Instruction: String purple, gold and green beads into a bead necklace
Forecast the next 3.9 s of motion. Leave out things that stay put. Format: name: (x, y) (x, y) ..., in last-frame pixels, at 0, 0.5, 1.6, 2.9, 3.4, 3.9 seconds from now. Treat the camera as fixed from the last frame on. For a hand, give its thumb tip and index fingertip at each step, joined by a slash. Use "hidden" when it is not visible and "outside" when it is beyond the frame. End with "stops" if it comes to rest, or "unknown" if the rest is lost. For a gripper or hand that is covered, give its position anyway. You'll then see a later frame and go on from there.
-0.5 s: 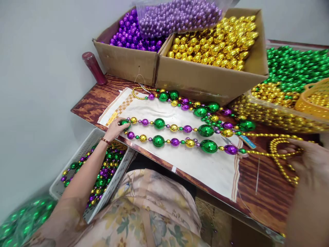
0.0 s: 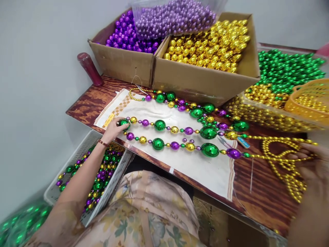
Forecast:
purple, gold and green bead necklace: (189, 131) (199, 132) stops
large green bead: (123, 124) (132, 120) (136, 117) (141, 117) stops
medium gold bead: (134, 121) (143, 117) (146, 113) (150, 113) stops
left hand: (129, 124)/(127, 120) (137, 120)/(135, 116) (141, 116)/(138, 112) (182, 132)/(179, 132) (184, 130)/(183, 131) (190, 140)/(191, 143)

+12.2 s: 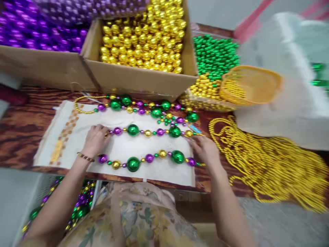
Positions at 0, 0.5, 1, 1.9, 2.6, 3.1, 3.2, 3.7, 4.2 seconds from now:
small thread snips: hidden hidden (180, 141) (117, 140) stops
right hand: (191, 141)/(192, 140) (186, 140)/(190, 141) (176, 147)/(178, 143) (111, 144)/(116, 146) (110, 140)/(115, 142) stops

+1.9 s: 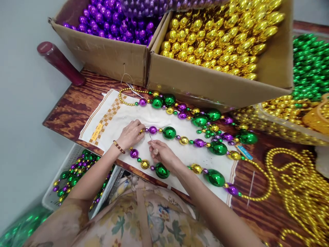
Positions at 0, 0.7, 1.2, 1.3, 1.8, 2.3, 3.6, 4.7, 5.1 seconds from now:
small thread snips: (151, 139) (151, 139) (150, 138) (150, 138) (151, 138) (151, 137) hidden (164, 147) (166, 149)
medium gold bead: (142, 130) (142, 131) hidden hidden hidden hidden (140, 128) (136, 116) (142, 119)
left hand: (143, 132)/(145, 130) (144, 133)/(145, 130) (144, 131)/(146, 130) (144, 132)/(146, 130) (144, 131)/(147, 128) (145, 131)/(147, 128) (145, 131)/(146, 127) (138, 115)/(138, 109) (131, 124)/(126, 114)

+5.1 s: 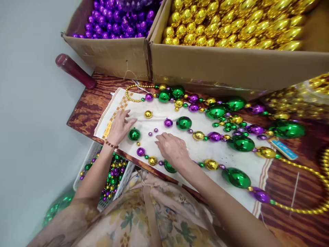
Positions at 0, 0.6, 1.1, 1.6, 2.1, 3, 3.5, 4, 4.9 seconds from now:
purple, gold and green bead necklace: (214, 137) (214, 137) (214, 137) (213, 137) (214, 137) (213, 138) (214, 137) (215, 139) (206, 142)
large green bead: (134, 134) (129, 122) (127, 127) (121, 130) (121, 130) (121, 130) hidden hidden hidden
left hand: (137, 120)/(133, 111) (130, 122)/(126, 115) (128, 132)/(121, 123) (138, 153)/(136, 149) (137, 152)/(136, 147) (141, 141)/(141, 134) (109, 139)/(110, 134) unknown
right hand: (157, 141)/(157, 141) (148, 138)/(148, 138) (137, 141)/(138, 141) (141, 140)/(140, 142) (142, 144)/(140, 146) (138, 129)/(140, 129) (143, 125)/(146, 124) (139, 129)/(142, 127) (129, 132)/(131, 127)

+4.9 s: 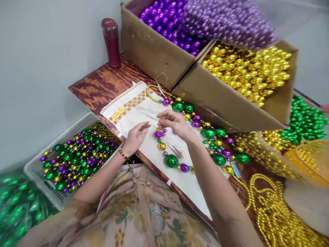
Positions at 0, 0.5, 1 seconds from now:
left hand: (146, 129)/(148, 123) (161, 126)/(162, 128) (161, 124)/(161, 125)
right hand: (159, 121)/(159, 117) (176, 114)/(176, 111) (189, 117)/(183, 115)

